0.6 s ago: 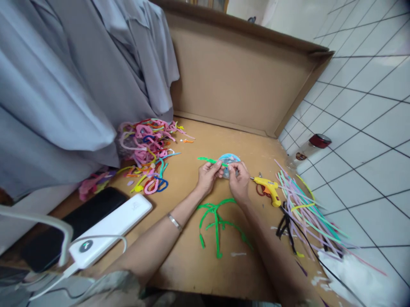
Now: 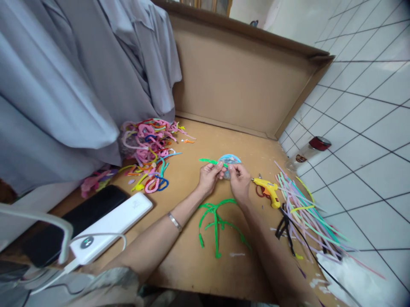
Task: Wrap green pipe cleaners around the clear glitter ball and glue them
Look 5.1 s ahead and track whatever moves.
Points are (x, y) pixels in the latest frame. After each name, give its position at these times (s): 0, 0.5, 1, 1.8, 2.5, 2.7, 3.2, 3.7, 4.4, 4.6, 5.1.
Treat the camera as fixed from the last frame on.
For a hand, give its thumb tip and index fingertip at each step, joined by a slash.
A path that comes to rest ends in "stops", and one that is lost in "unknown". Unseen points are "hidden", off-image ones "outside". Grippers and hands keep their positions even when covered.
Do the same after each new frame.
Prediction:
short green pipe cleaner: (216, 163) (225, 160) (227, 160) (227, 158) (230, 158) stops
left hand: (224, 163)/(222, 169) (220, 157)/(220, 158) (215, 153)/(217, 162) (215, 151)/(213, 161) (217, 151)/(213, 160) (215, 151)/(215, 155) (215, 151)/(214, 158) (221, 154)/(217, 160) (218, 152)/(214, 158) stops
right hand: (231, 165)/(228, 171) (241, 162)/(239, 167) (243, 162)/(241, 168) (242, 161)/(242, 168) (245, 161)/(245, 167) (247, 160)/(247, 166) (246, 160)/(246, 167) (244, 159)/(244, 165) (243, 161)/(242, 161) (243, 163)/(241, 165) (247, 161)/(246, 163)

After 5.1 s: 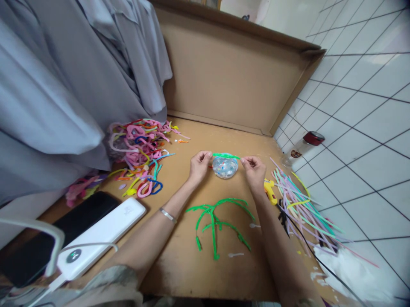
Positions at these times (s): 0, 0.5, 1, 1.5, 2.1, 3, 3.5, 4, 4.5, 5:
left hand: (212, 152)/(211, 159) (212, 154)/(211, 160) (213, 157)/(212, 163) (212, 160)/(212, 164) (212, 161)/(212, 164) (213, 162)/(212, 164) (210, 164)/(208, 166) (212, 164)/(210, 166) (215, 163)/(210, 162) (214, 163)/(220, 160)
right hand: (242, 159)/(242, 161) (239, 161)/(239, 164) (239, 162)/(239, 165) (238, 165)/(237, 166) (234, 166)/(238, 167) (235, 166)/(238, 168) (233, 166)/(236, 166) (234, 168)/(238, 168) stops

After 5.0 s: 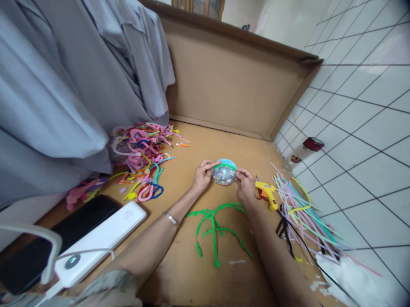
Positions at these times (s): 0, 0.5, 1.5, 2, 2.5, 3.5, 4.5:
left hand: (215, 167)/(221, 165) (212, 170)/(222, 167) (218, 167)/(220, 167) (220, 167)/(221, 168) (220, 168)/(221, 169) (220, 166)/(220, 167) (208, 158)/(212, 158)
right hand: (236, 173)/(237, 171) (237, 172)/(235, 170) (236, 169)/(236, 171) (233, 169)/(236, 172) (233, 169)/(236, 173) (239, 166)/(237, 169) (242, 163)/(242, 167)

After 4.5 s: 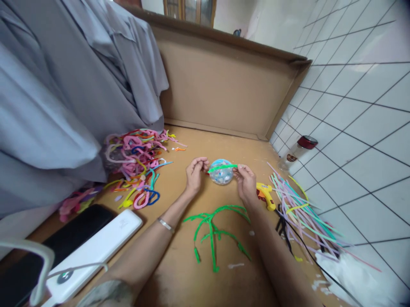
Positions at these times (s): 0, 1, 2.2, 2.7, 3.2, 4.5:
short green pipe cleaner: (223, 167) (237, 174) (239, 176) (239, 174) (237, 163) (229, 177)
left hand: (204, 161)/(207, 161) (236, 182)/(231, 185) (231, 190)/(229, 195) (230, 187)/(229, 194) (228, 178)/(228, 186) (228, 177)/(231, 185)
right hand: (237, 164)/(237, 168) (245, 162)/(245, 168) (251, 159)/(249, 168) (252, 157)/(248, 164) (227, 168)/(226, 177) (227, 167)/(225, 175)

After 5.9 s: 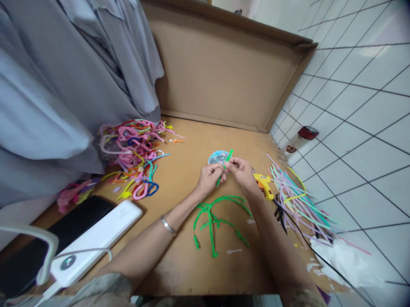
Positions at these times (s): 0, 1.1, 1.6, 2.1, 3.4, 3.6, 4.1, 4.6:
short green pipe cleaner: (225, 167) (225, 163) (226, 164) (228, 165) (230, 158) (228, 156) stops
left hand: (222, 169)/(224, 177) (222, 165)/(224, 174) (223, 170)/(225, 176) (222, 169)/(225, 176) (217, 165)/(214, 172) (214, 163)/(211, 169) (212, 162)/(208, 168) (211, 158)/(210, 162)
right hand: (221, 161)/(227, 169) (224, 157)/(227, 168) (225, 159)/(230, 169) (232, 155)/(233, 161) (250, 147)/(244, 151) (248, 150)/(246, 145) (241, 152)/(240, 152) (241, 151)/(243, 159)

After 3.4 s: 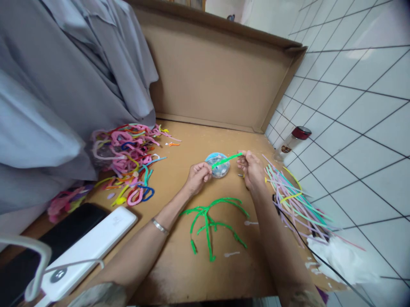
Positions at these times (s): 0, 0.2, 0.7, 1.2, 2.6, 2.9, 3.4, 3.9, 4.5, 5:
short green pipe cleaner: (225, 160) (224, 159) (222, 157) (222, 159) (217, 158) (216, 161) stops
left hand: (213, 168)/(210, 174) (210, 166)/(207, 172) (208, 165)/(204, 171) (207, 161)/(206, 165) (203, 163)/(203, 167) stops
right hand: (245, 149)/(240, 153) (243, 152)/(241, 147) (236, 154)/(235, 154) (236, 154)/(239, 161) (229, 163)/(229, 166) (230, 163)/(230, 166) (230, 164)/(230, 166) stops

